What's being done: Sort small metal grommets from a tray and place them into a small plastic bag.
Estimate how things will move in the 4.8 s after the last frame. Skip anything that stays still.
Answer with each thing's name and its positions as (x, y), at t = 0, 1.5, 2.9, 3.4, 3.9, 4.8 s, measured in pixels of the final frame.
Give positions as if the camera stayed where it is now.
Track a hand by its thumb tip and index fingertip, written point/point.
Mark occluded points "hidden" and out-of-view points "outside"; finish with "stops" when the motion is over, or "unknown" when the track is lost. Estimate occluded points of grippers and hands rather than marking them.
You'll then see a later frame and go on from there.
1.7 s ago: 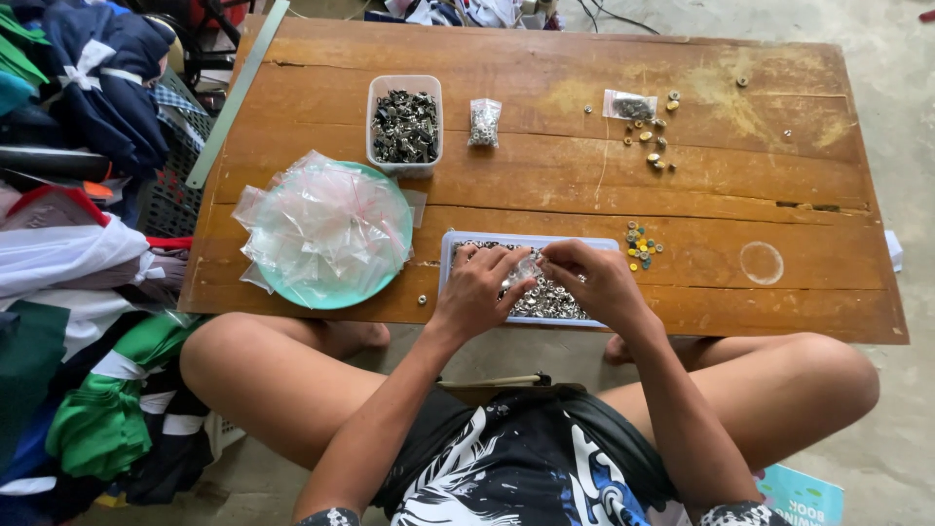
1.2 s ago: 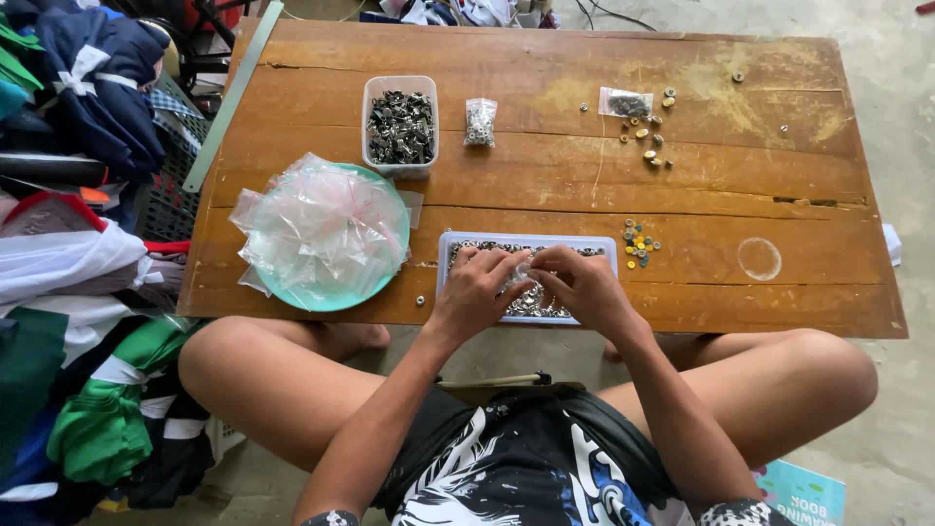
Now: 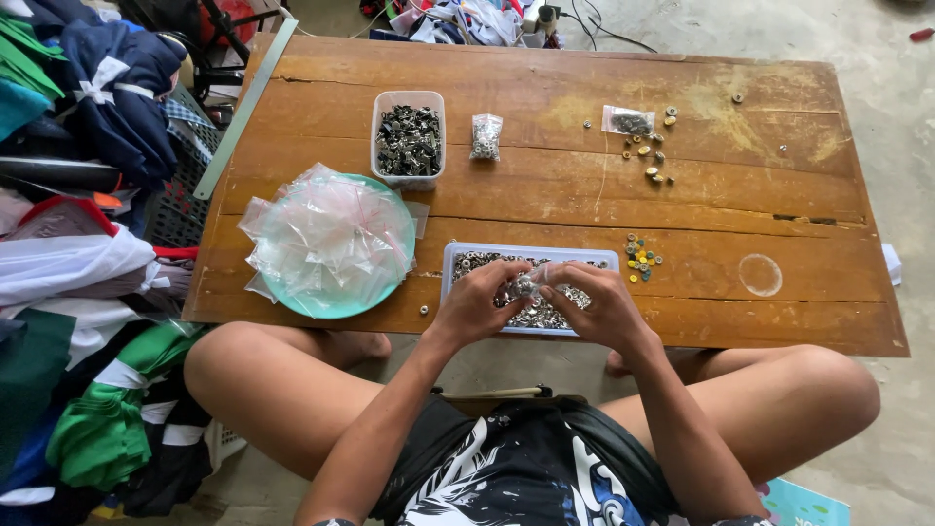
small clear plastic bag of grommets: (526, 285) (531, 290) (529, 291) (525, 291) (518, 292) (503, 278)
left hand: (529, 303)/(536, 265) (541, 319)/(542, 289) (536, 304)/(538, 300) (537, 309)/(538, 298) (549, 314)/(533, 261) (528, 292)/(516, 254)
right hand: (538, 288)/(544, 295) (552, 286)/(550, 286) (544, 281)/(539, 277) (543, 280)/(534, 278) (540, 288)/(529, 274) (527, 308)/(523, 271)

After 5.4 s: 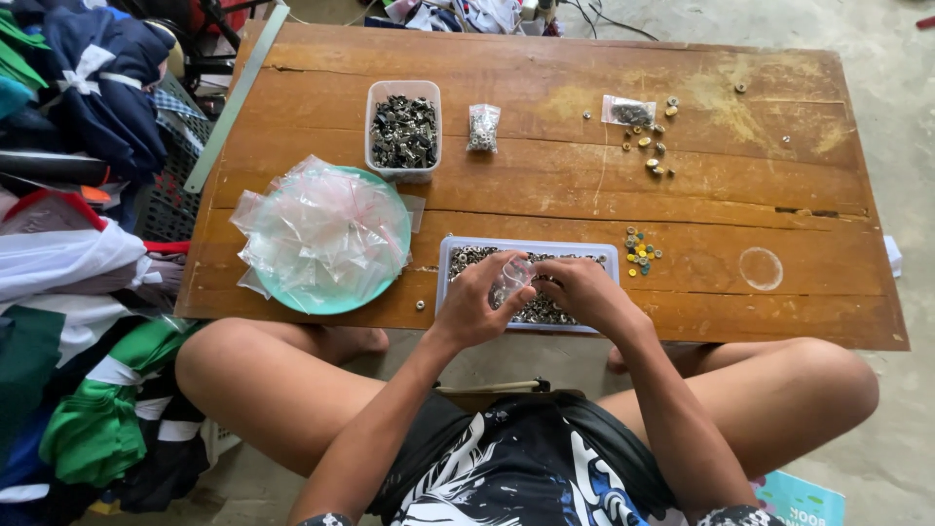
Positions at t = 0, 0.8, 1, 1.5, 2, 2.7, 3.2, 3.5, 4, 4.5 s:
right hand: (538, 286)/(528, 276) (549, 281)/(538, 276) (549, 282)/(538, 275) (545, 285)/(542, 278) (548, 273)/(540, 264) (543, 296)/(540, 269) (550, 277)/(537, 271) (546, 276)/(537, 262) (547, 267)/(539, 253) (536, 281)/(526, 266)

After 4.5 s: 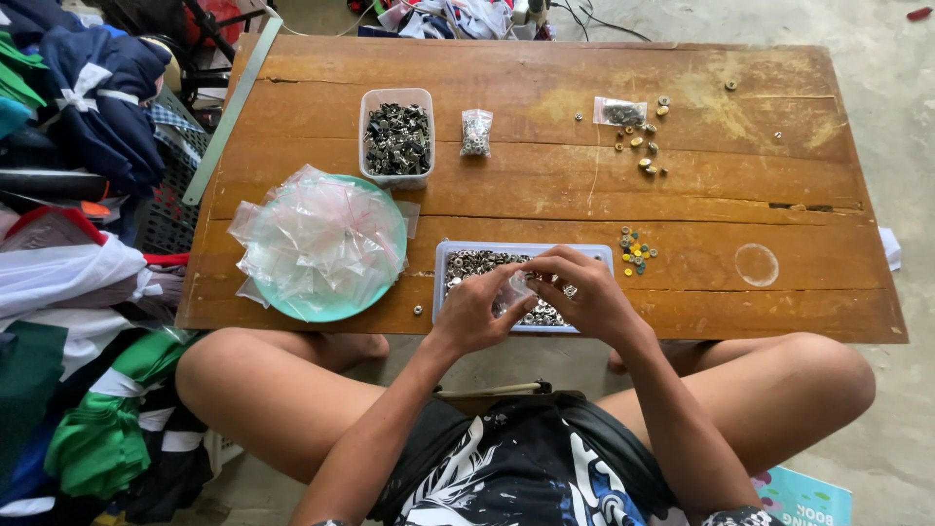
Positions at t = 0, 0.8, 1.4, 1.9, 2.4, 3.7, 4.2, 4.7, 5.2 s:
right hand: (530, 284)/(520, 269) (529, 281)/(518, 269) (548, 266)/(538, 253) (534, 295)/(529, 288) (539, 279)/(525, 268) (538, 280)/(528, 273) (547, 272)/(530, 267) (539, 273)/(532, 264) (539, 284)/(523, 273)

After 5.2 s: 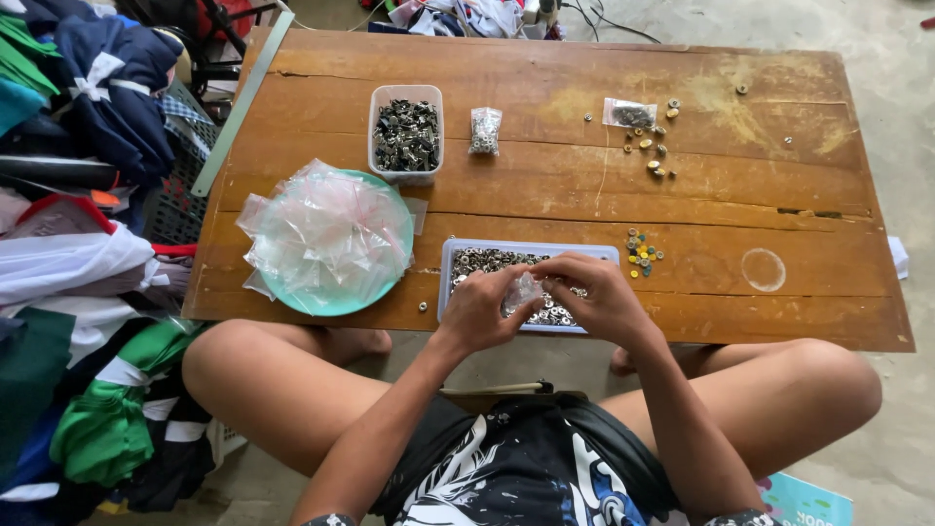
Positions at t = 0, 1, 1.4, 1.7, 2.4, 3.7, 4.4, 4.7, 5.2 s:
small clear plastic bag of grommets: (522, 292) (511, 278) (510, 278) (516, 283) (512, 283) (515, 286) (522, 291) stops
left hand: (542, 305)/(532, 270) (531, 286)/(526, 265) (534, 286)/(525, 259) (538, 293)/(519, 265) (534, 289)/(521, 273) (534, 295)/(525, 267) (540, 301)/(531, 273) stops
right hand: (547, 283)/(531, 271) (562, 262)/(547, 260) (531, 298)/(532, 284) (536, 285)/(537, 282) (536, 283)/(535, 282) (546, 286)/(541, 269) (548, 276)/(547, 262) (554, 277)/(538, 266) (545, 278)/(536, 262)

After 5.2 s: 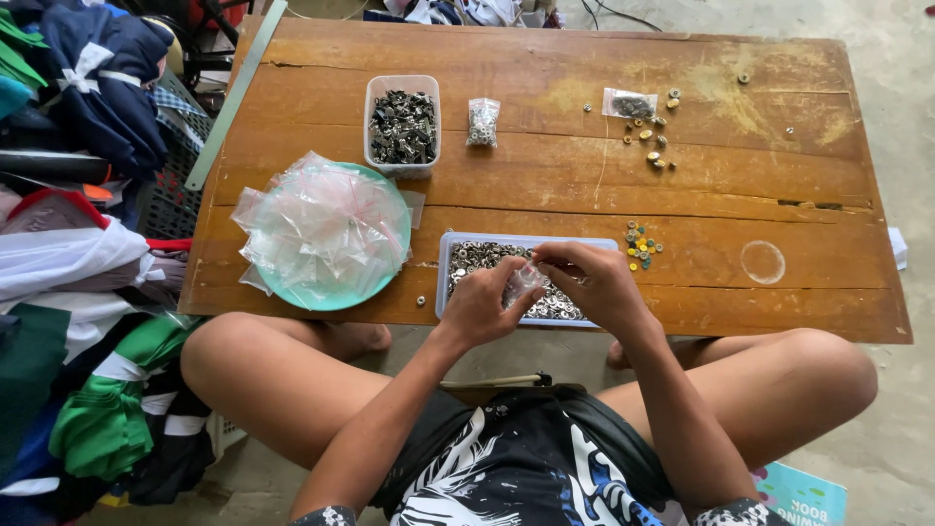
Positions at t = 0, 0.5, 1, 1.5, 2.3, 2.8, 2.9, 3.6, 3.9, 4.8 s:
left hand: (541, 293)/(529, 269) (535, 283)/(523, 267) (538, 288)/(524, 270) (540, 292)/(527, 269) (542, 293)/(532, 265) (540, 294)/(537, 267) (540, 295)/(536, 265) (542, 294)/(542, 263) (531, 276)/(534, 261) (529, 276)/(529, 262)
right hand: (544, 269)/(535, 252) (553, 276)/(549, 253) (541, 281)/(540, 276) (548, 270)/(539, 270) (545, 265)/(541, 255) (539, 276)/(530, 268) (539, 276)/(529, 267) (550, 270)/(537, 263) (558, 259)/(553, 248) (535, 281)/(538, 278)

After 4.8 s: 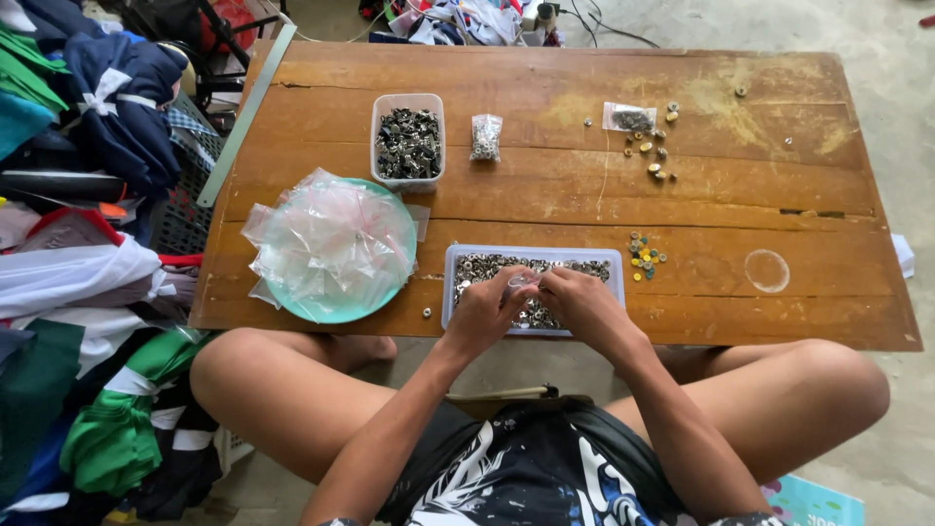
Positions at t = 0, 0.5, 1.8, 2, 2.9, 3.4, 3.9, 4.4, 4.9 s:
left hand: (533, 290)/(533, 276) (539, 289)/(526, 267) (543, 302)/(532, 282) (545, 301)/(536, 275) (542, 308)/(544, 278) (529, 282)/(523, 275) (546, 295)/(533, 265) stops
right hand: (539, 295)/(542, 292) (544, 291)/(537, 285) (535, 289)/(524, 284) (532, 299)/(520, 292) (554, 294)/(534, 291) (557, 286)/(550, 273) (535, 313)/(543, 295) (541, 306)/(542, 296) (553, 290)/(544, 283)

